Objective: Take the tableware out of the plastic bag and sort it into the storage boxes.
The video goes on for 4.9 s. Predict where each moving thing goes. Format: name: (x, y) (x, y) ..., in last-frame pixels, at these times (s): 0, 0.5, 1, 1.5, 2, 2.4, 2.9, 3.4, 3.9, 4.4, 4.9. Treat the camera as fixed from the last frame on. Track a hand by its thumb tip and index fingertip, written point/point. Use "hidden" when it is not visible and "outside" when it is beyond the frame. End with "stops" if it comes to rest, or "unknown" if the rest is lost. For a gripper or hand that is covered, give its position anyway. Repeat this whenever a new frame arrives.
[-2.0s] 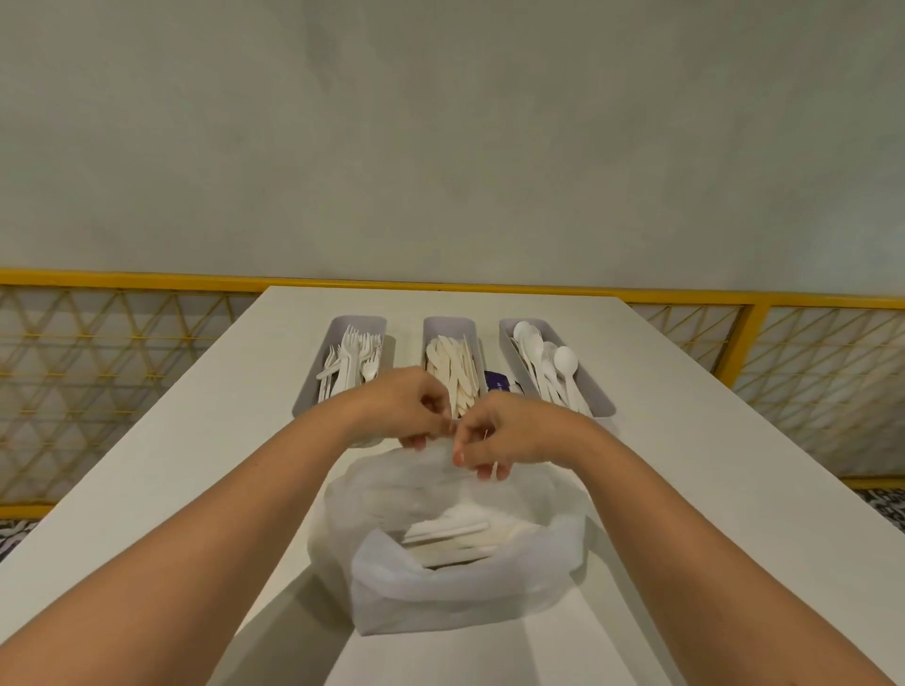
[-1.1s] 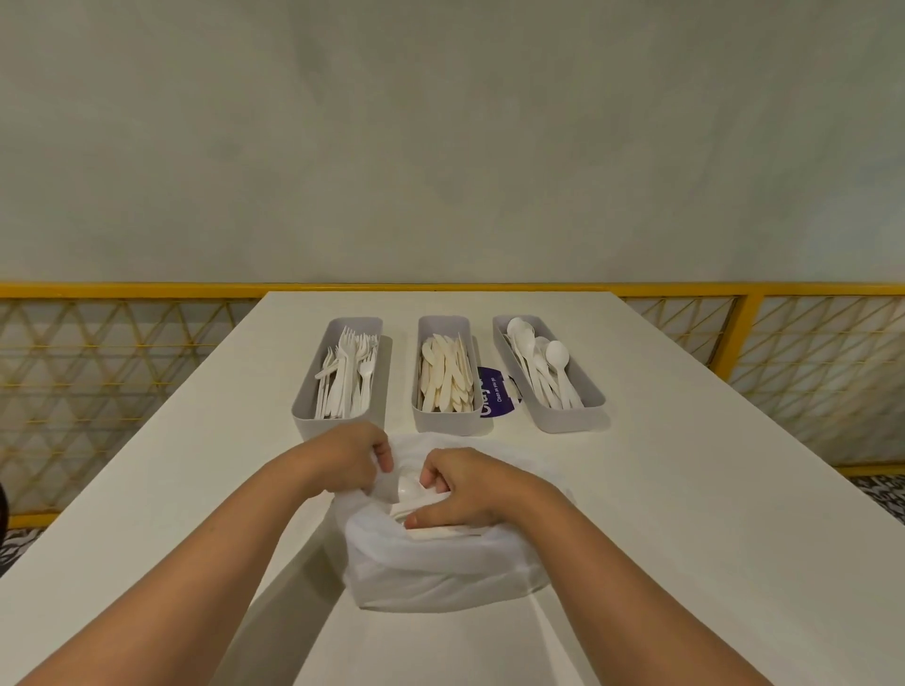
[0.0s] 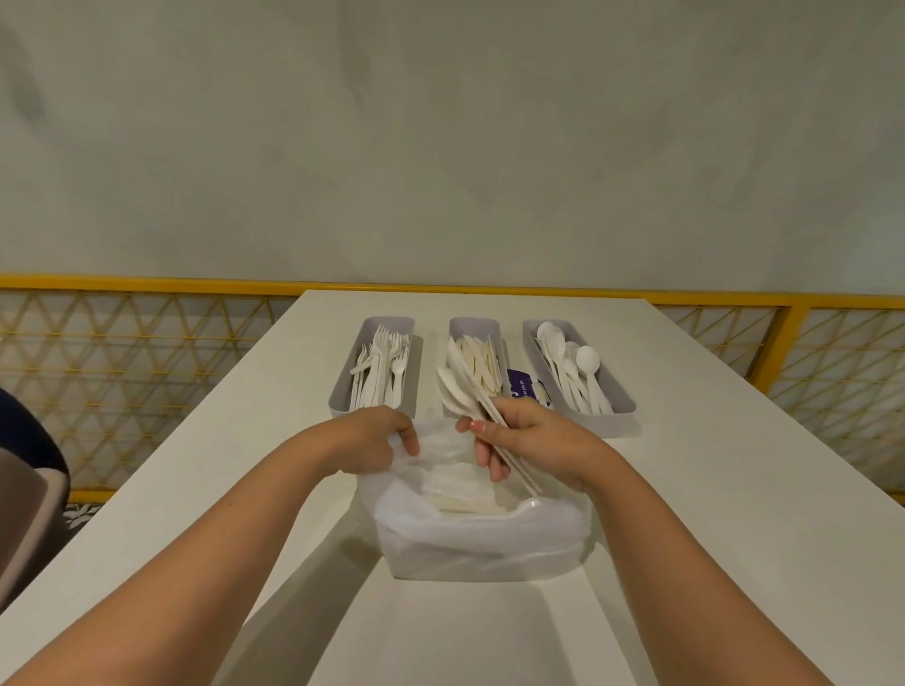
white plastic bag: (474, 512) (494, 491) (494, 491) (494, 491) (494, 491) (494, 491) (494, 491) (494, 491) (494, 491) (470, 546) (477, 561)
bunch of white plastic spoons: (492, 421) (500, 332) (525, 345) (526, 342) (529, 347) (522, 346) (602, 347) (582, 365) hidden hidden hidden
white plastic fork: hidden (474, 339) (466, 347) (367, 345) hidden hidden hidden hidden hidden hidden hidden
left hand: (379, 450)/(418, 453) (458, 311)/(481, 336) (448, 319)/(473, 326) (375, 333)/(379, 333) (398, 341)/(384, 309) (510, 302)/(513, 325) (571, 368)/(563, 348) (577, 396)/(565, 379) (500, 462)/(488, 462) (457, 542)/(474, 481) (471, 539)/(482, 444)
right hand: (467, 422)/(454, 431) (473, 329)/(455, 348) (503, 336)/(485, 337) (503, 333)/(499, 350) (524, 329)/(505, 352) (518, 343)/(515, 368) (598, 356)/(594, 353) (588, 365)/(584, 346) (502, 451)/(498, 458) (459, 536)/(447, 518) (465, 543)/(456, 534)

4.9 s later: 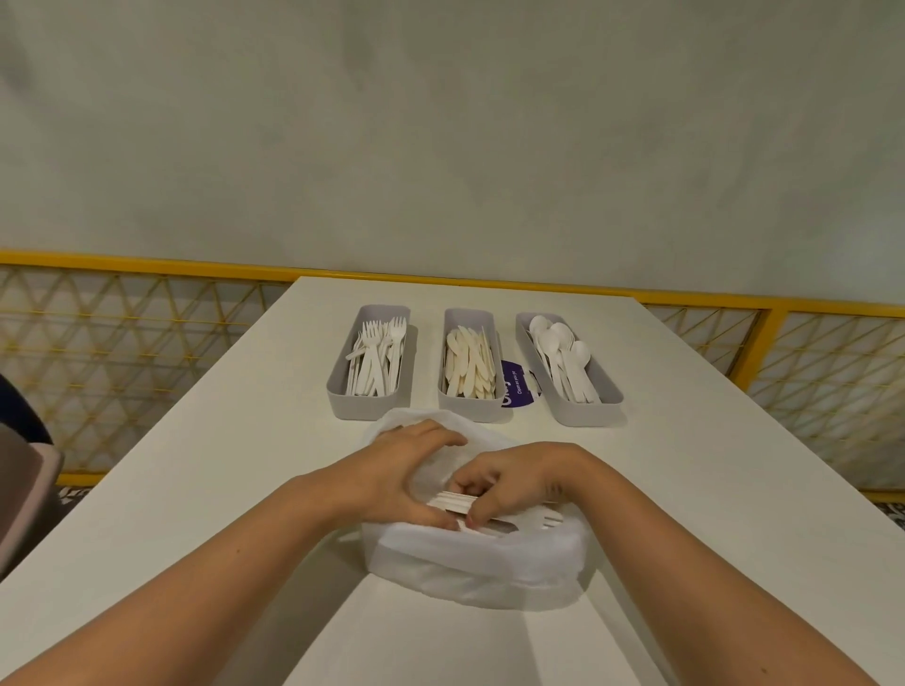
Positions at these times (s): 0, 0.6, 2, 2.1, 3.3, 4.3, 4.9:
white plastic bag: (474, 535) (469, 519) stops
small bunch of white plastic cutlery: (474, 506) (455, 487) (518, 350) (524, 349) (498, 365) (501, 345) (464, 357)
white plastic fork: hidden hidden (440, 412) (442, 411) (417, 365) (388, 347) hidden
left hand: (465, 518)/(477, 429) (438, 516)/(442, 409) (451, 352)/(466, 394) (455, 367)/(462, 397) (415, 342)/(423, 342) (409, 342)/(414, 331) (433, 374)/(436, 354)
right hand: (459, 522)/(450, 514) (452, 515)/(468, 520) (491, 322)/(471, 337) (493, 311)/(475, 322) (471, 362)/(454, 355) (478, 338)/(472, 333) (474, 359)/(448, 324)

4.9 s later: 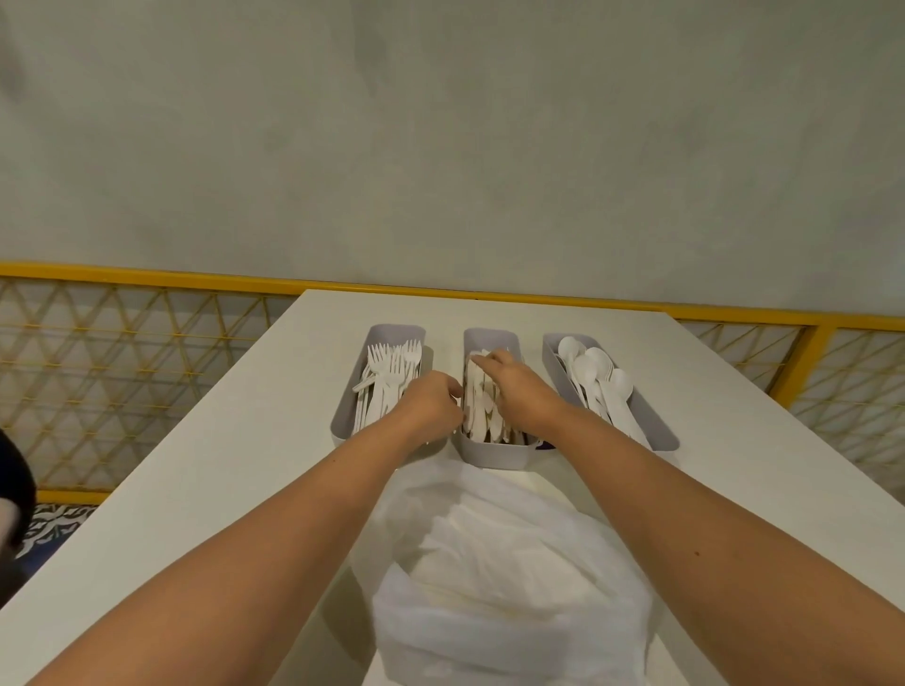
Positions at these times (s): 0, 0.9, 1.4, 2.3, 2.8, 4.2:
white plastic bag: (502, 583) (496, 622) (501, 595) (499, 572) (507, 571) (507, 571)
large bunch of white plastic cutlery: hidden hidden (471, 586) (525, 491) (543, 429) (558, 430)
left hand: (455, 411)/(457, 386) (442, 637)/(470, 558) (445, 602)/(472, 535) (464, 546)/(463, 497) (520, 440)/(506, 461) (503, 453)/(504, 454)
right hand: (501, 392)/(470, 350) (475, 639)/(455, 575) (494, 612)/(495, 580) (510, 471)/(491, 475) (525, 398)/(501, 406) (538, 401)/(521, 401)

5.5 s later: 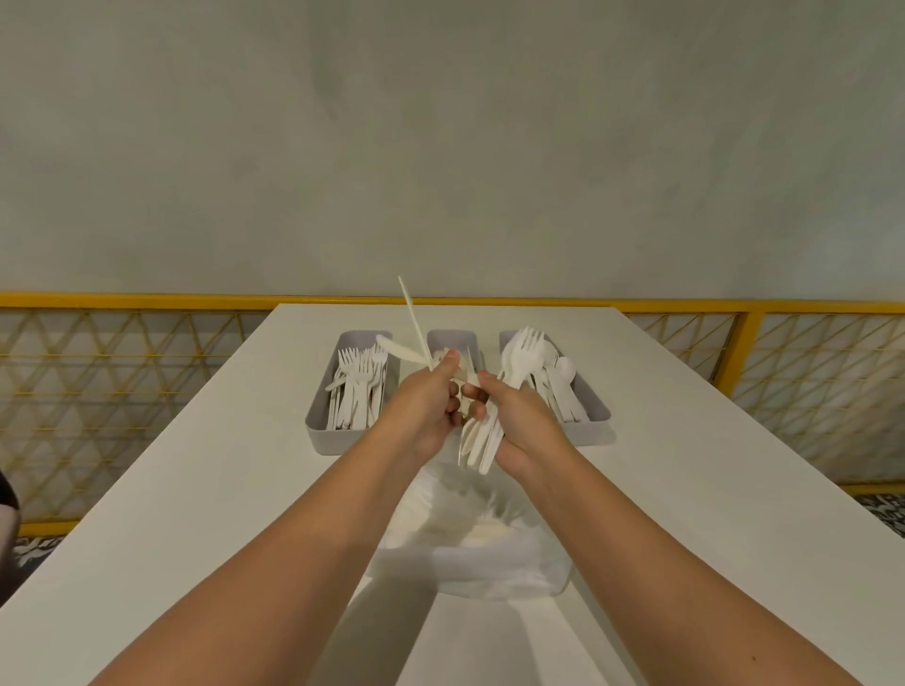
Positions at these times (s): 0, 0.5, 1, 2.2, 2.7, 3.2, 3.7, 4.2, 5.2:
large bunch of white plastic cutlery: (501, 399) (523, 396) (526, 399) (502, 410) (486, 410) (490, 410) (446, 400) (358, 379) hidden
cream plastic knives: (421, 347) (430, 348) (455, 379) hidden hidden hidden hidden hidden hidden
white plastic fork: hidden hidden hidden hidden hidden hidden hidden (482, 421) (464, 408)
left hand: (456, 356)/(467, 375) (428, 379)/(444, 377) (449, 384)/(446, 388) (485, 362)/(497, 387) (443, 352)/(458, 347) (491, 364)/(491, 367) (446, 332)/(457, 366) (360, 339)/(369, 341) (406, 341)/(394, 324)
right hand: (474, 374)/(471, 375) (490, 375)/(482, 367) (500, 375)/(489, 367) (472, 417)/(478, 396) (484, 376)/(464, 390) (469, 389)/(464, 379) (453, 391)/(442, 373) (455, 376)/(445, 390) (459, 368)/(451, 366)

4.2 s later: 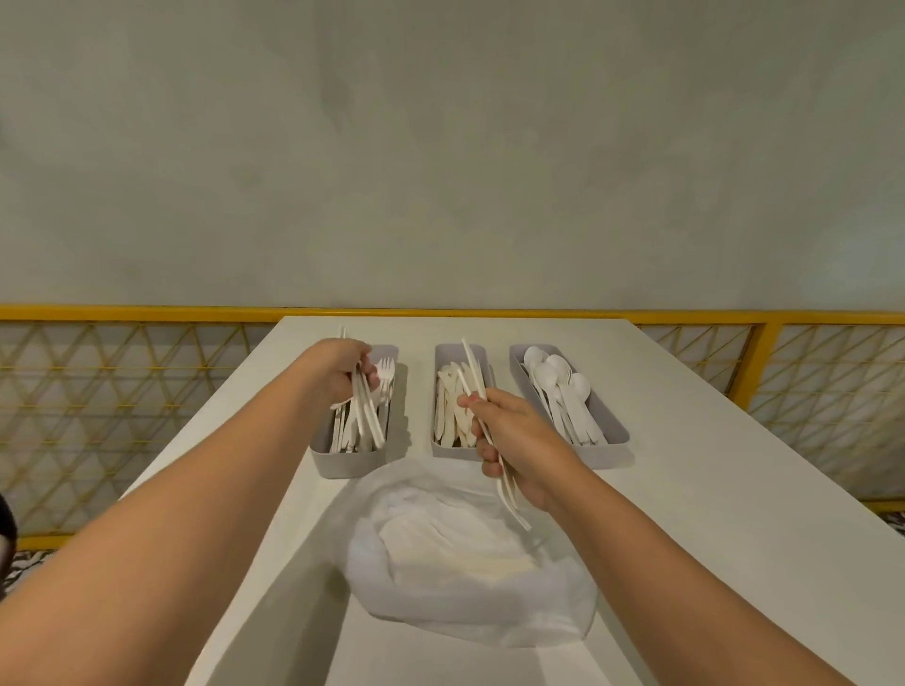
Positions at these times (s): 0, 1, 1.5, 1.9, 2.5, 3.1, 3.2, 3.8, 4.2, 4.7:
white plastic fork: (495, 446) (475, 432) (459, 418) (399, 376) (349, 372) (350, 386) hidden hidden hidden hidden
cream plastic knife: (485, 410) (491, 409) (497, 410) (485, 415) (477, 417) (493, 405) (486, 390) (466, 402) hidden hidden
left hand: (366, 356)/(375, 358) (414, 359)/(402, 340) (442, 436)/(453, 441) (365, 370)/(372, 367) (356, 364)/(359, 378) (398, 383)/(390, 353) (425, 390)/(421, 371) (431, 415)/(442, 401) (436, 401)/(441, 388) (447, 589)/(448, 516)
right hand: (466, 398)/(455, 412) (470, 389)/(462, 387) (485, 388)/(474, 386) (457, 400)/(457, 400) (458, 412)/(450, 399) (488, 385)/(480, 382) (487, 388)/(473, 384) (473, 391)/(467, 376) (453, 402)/(445, 399) (480, 608)/(445, 545)

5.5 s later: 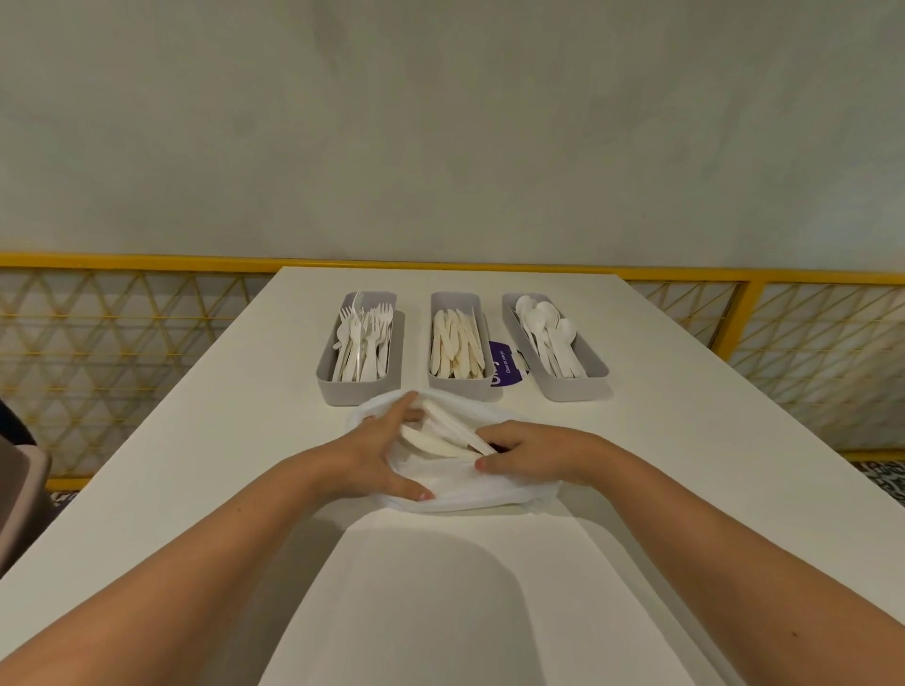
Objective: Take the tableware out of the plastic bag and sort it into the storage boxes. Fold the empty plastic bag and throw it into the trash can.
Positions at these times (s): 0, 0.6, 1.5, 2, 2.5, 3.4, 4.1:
cream plastic knife: (441, 444) (544, 329) (445, 341) hidden hidden hidden hidden
white plastic fork: (461, 430) (556, 343) (493, 345) (513, 312) (457, 340) (374, 332) hidden
left hand: (434, 498)/(420, 393) (434, 495)/(445, 430) (442, 333)/(452, 334) (460, 311)/(461, 321) (447, 322)/(466, 341) (380, 335)/(383, 335) (393, 431)/(375, 432)
right hand: (473, 461)/(476, 471) (543, 332)/(527, 333) (477, 339)/(468, 347) (504, 307)/(493, 314) (442, 337)/(432, 313) (445, 357)/(429, 342) (489, 439)/(516, 396)

